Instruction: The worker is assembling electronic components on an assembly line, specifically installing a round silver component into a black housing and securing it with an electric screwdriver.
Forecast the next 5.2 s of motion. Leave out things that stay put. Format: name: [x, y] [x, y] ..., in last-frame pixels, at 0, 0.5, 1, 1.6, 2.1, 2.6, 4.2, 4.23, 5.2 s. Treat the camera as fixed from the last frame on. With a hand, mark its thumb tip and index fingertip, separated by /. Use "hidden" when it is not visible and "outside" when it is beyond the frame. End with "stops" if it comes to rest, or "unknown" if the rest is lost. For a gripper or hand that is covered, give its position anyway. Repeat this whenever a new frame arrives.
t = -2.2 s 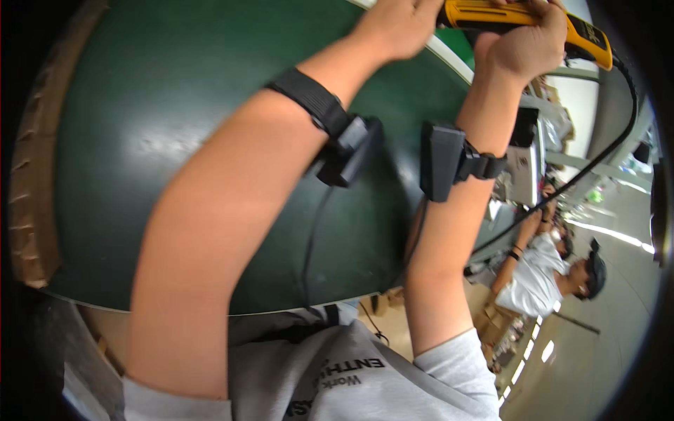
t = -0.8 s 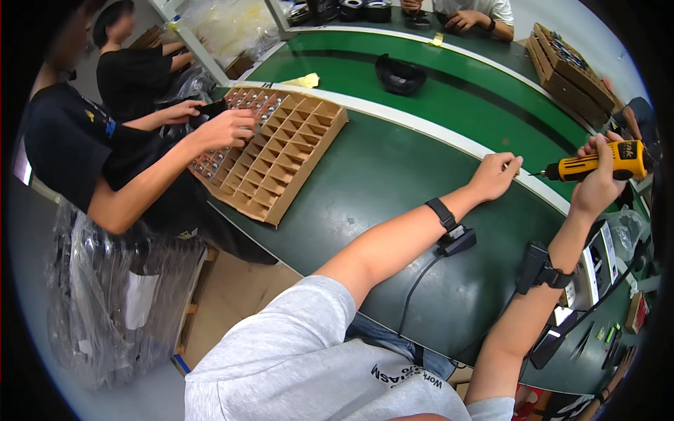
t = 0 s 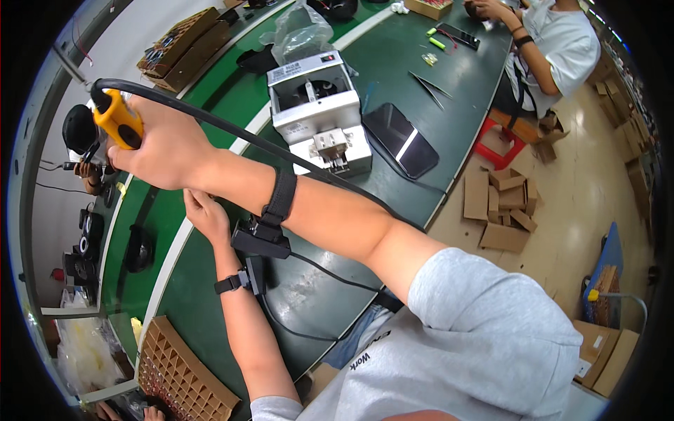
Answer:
yellow electric screwdriver: [119, 124] [166, 104] [226, 93] [215, 105] [274, 53] [277, 49] [133, 233] [135, 211] [179, 138]
black smartphone: [401, 140] [401, 140] [391, 134] [395, 132] [403, 125] [405, 148] [397, 145] stops
left hand: [191, 185]/[202, 183] [205, 180]/[217, 187] [247, 175]/[254, 185] [246, 172]/[253, 186] [258, 169]/[260, 184] [272, 161]/[275, 160] [225, 207]/[195, 209] [228, 201]/[197, 204] [230, 189]/[211, 193]
right hand: [114, 153]/[128, 129] [295, 180]/[295, 148] [385, 150]/[397, 125] [389, 150]/[400, 107] [398, 139]/[402, 108] [389, 101]/[380, 94] [141, 276]/[138, 238] [148, 263]/[149, 225] [189, 225]/[186, 177]

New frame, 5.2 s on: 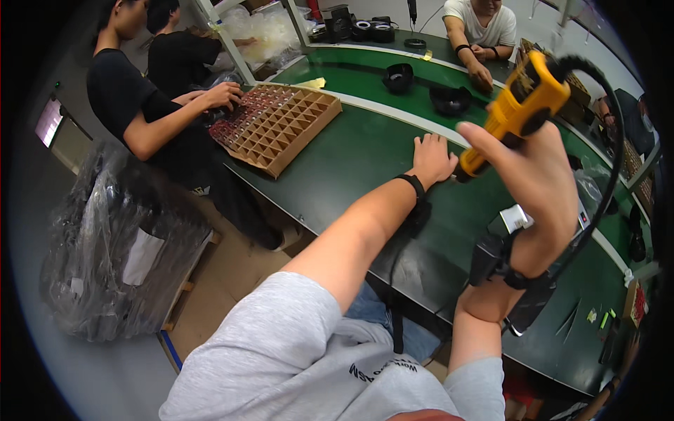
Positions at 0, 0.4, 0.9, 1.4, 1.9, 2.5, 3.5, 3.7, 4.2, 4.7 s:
yellow electric screwdriver: [514, 114] [521, 103] [531, 121] [556, 154] [556, 154] hidden hidden hidden hidden hidden
black plastic housing: [398, 78] [398, 78] [369, 44] [421, 163] [453, 284] [440, 293] [437, 294] [438, 293] [448, 292] [457, 287]
round silver speaker with wires: hidden hidden hidden [419, 158] [450, 247] [454, 253] [454, 253] [454, 251] [452, 250] [456, 256]
left hand: [451, 156]/[443, 139] [380, 91]/[361, 77] [394, 81]/[375, 70] [394, 177]/[420, 145] [421, 265]/[464, 245] [420, 269]/[469, 232] [423, 267]/[468, 234] [422, 266]/[465, 238] [419, 262]/[450, 253] [424, 268]/[450, 260]
right hand: [466, 133]/[488, 124] [468, 119]/[494, 107] [476, 113]/[506, 106] [477, 208]/[501, 234] [456, 256]/[468, 252] [445, 257]/[467, 249] [445, 257]/[465, 250] [445, 256]/[465, 249] [463, 260]/[478, 248] [558, 147]/[561, 133]

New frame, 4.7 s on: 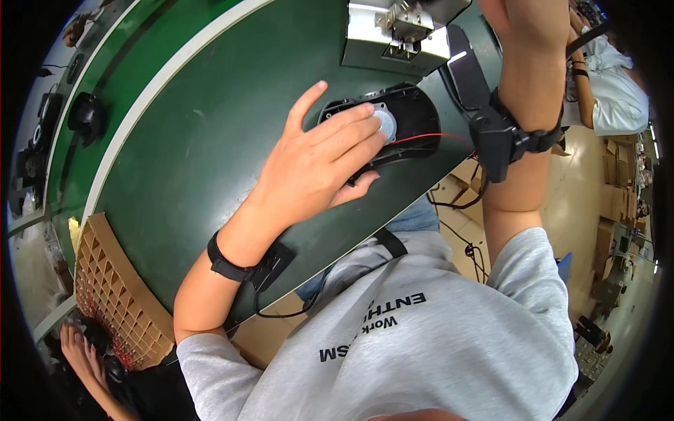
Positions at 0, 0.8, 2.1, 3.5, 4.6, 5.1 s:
yellow electric screwdriver: hidden outside [431, 42] outside [524, 97] [513, 99]
left hand: [366, 172]/[383, 138] [377, 165]/[392, 144] [385, 167]/[388, 144] [374, 172]/[393, 141] stops

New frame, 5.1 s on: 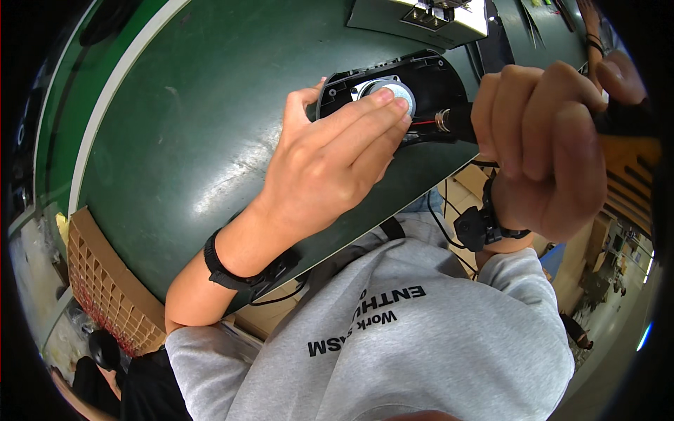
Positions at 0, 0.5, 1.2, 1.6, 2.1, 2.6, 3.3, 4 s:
yellow electric screwdriver: [600, 142] [619, 130] hidden hidden hidden hidden hidden hidden
black plastic housing: [394, 101] [394, 99] [139, 46] [133, 64] [88, 186] [77, 240] stops
round silver speaker with wires: [386, 100] [387, 95] [186, 66] [120, 77] [87, 193] [82, 214] [76, 245] [76, 245]
left hand: [378, 153]/[401, 119] [384, 151]/[403, 114] [178, 62]/[146, 49] [175, 81]/[141, 66] [125, 176]/[95, 177] [94, 199]/[73, 221] [213, 25]/[232, 19] [276, 26]/[278, 36]
right hand: [575, 116]/[548, 148] [517, 73]/[549, 44] unknown

